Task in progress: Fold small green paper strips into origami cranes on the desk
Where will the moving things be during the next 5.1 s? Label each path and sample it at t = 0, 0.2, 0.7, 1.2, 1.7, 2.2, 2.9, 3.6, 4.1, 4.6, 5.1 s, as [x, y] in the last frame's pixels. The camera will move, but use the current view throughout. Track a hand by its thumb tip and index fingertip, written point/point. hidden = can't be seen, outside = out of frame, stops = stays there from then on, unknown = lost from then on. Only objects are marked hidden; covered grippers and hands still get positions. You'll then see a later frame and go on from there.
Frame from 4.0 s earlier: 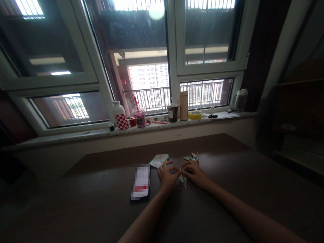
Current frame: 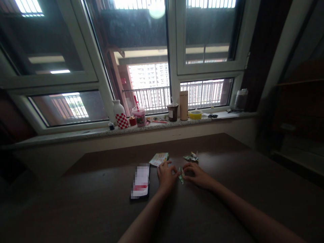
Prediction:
left hand: [179, 173]/[177, 173] [178, 173]/[178, 173] [177, 172]/[177, 174] [179, 172]/[178, 172] [178, 173]/[179, 171] [178, 174]/[180, 173] [181, 181]/[179, 173] [179, 181]/[180, 173] [177, 174]/[179, 172] [178, 171]/[178, 172] [180, 174]/[181, 172]
right hand: [184, 178]/[183, 174] [184, 174]/[184, 175] [183, 174]/[186, 177] [182, 172]/[184, 173] [183, 173]/[182, 171] [184, 174]/[182, 173] [184, 177]/[182, 173] [183, 186]/[182, 173] [184, 174]/[183, 173] [182, 170]/[183, 171] [183, 170]/[184, 170]

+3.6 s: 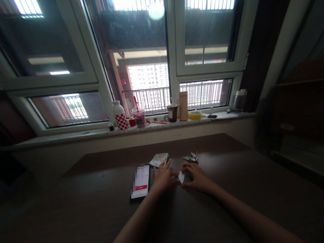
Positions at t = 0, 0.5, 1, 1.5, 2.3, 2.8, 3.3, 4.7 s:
green patterned origami paper: [181, 178] [181, 177] [182, 174] [182, 175] [182, 175] [182, 174] [182, 175] [180, 171]
left hand: [179, 182]/[180, 173] [177, 174]/[179, 173] [178, 172]/[178, 172] [180, 175]/[181, 173] [180, 176]/[179, 174] [179, 175]/[178, 169] stops
right hand: [183, 186]/[182, 174] [184, 175]/[183, 173] [182, 170]/[183, 172] [183, 171]/[184, 170] [184, 172]/[183, 171] [185, 172]/[184, 170] [183, 171]/[184, 172] [184, 173]/[183, 173]

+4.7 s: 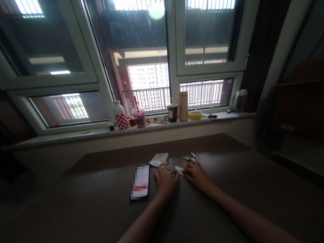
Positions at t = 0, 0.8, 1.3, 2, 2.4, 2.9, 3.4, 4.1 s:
left hand: [178, 173]/[178, 172] [181, 174]/[178, 167] [181, 173]/[176, 165] [179, 175]/[180, 171] [177, 174]/[179, 172] [178, 175]/[177, 175] [177, 180]/[177, 175] [176, 179]/[177, 175]

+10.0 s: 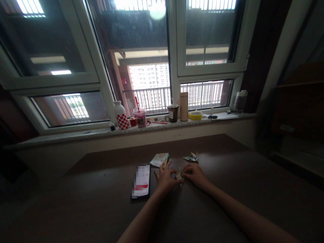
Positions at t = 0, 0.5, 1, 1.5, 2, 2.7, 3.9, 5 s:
left hand: [182, 181]/[178, 176] [183, 182]/[179, 176] [179, 172]/[180, 170] [179, 172]/[180, 171] [180, 173]/[181, 172] [180, 171]/[181, 171] [178, 172]/[179, 170] [179, 176]/[178, 175]

